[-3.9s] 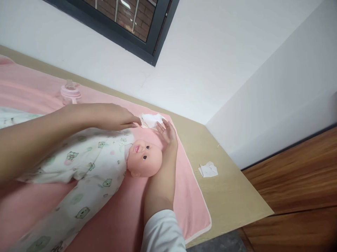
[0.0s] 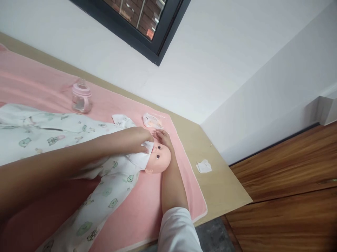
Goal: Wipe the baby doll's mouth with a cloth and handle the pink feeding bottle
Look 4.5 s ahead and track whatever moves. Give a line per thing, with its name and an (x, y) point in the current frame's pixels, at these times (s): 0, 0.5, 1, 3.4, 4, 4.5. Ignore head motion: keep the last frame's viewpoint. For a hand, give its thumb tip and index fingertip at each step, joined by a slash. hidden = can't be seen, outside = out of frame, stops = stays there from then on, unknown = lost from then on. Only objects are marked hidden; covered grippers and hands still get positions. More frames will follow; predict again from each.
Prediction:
white cloth: (141, 155) (141, 154) (142, 153) (146, 149) stops
left hand: (147, 148)/(144, 150) (144, 144)/(141, 147) (143, 141)/(143, 144) (143, 144)/(152, 151) (146, 144)/(149, 148) (142, 142)/(148, 147)

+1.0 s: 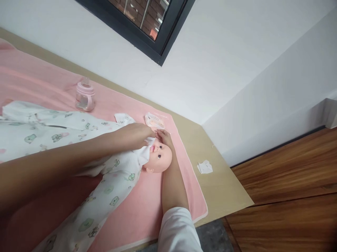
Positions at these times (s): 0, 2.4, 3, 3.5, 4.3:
white cloth: (143, 152) (148, 149) (148, 148) (148, 146) (147, 144)
left hand: (145, 141)/(144, 144) (145, 143)/(153, 151) (147, 143)/(151, 148) (143, 142)/(150, 147) (136, 136)/(152, 142)

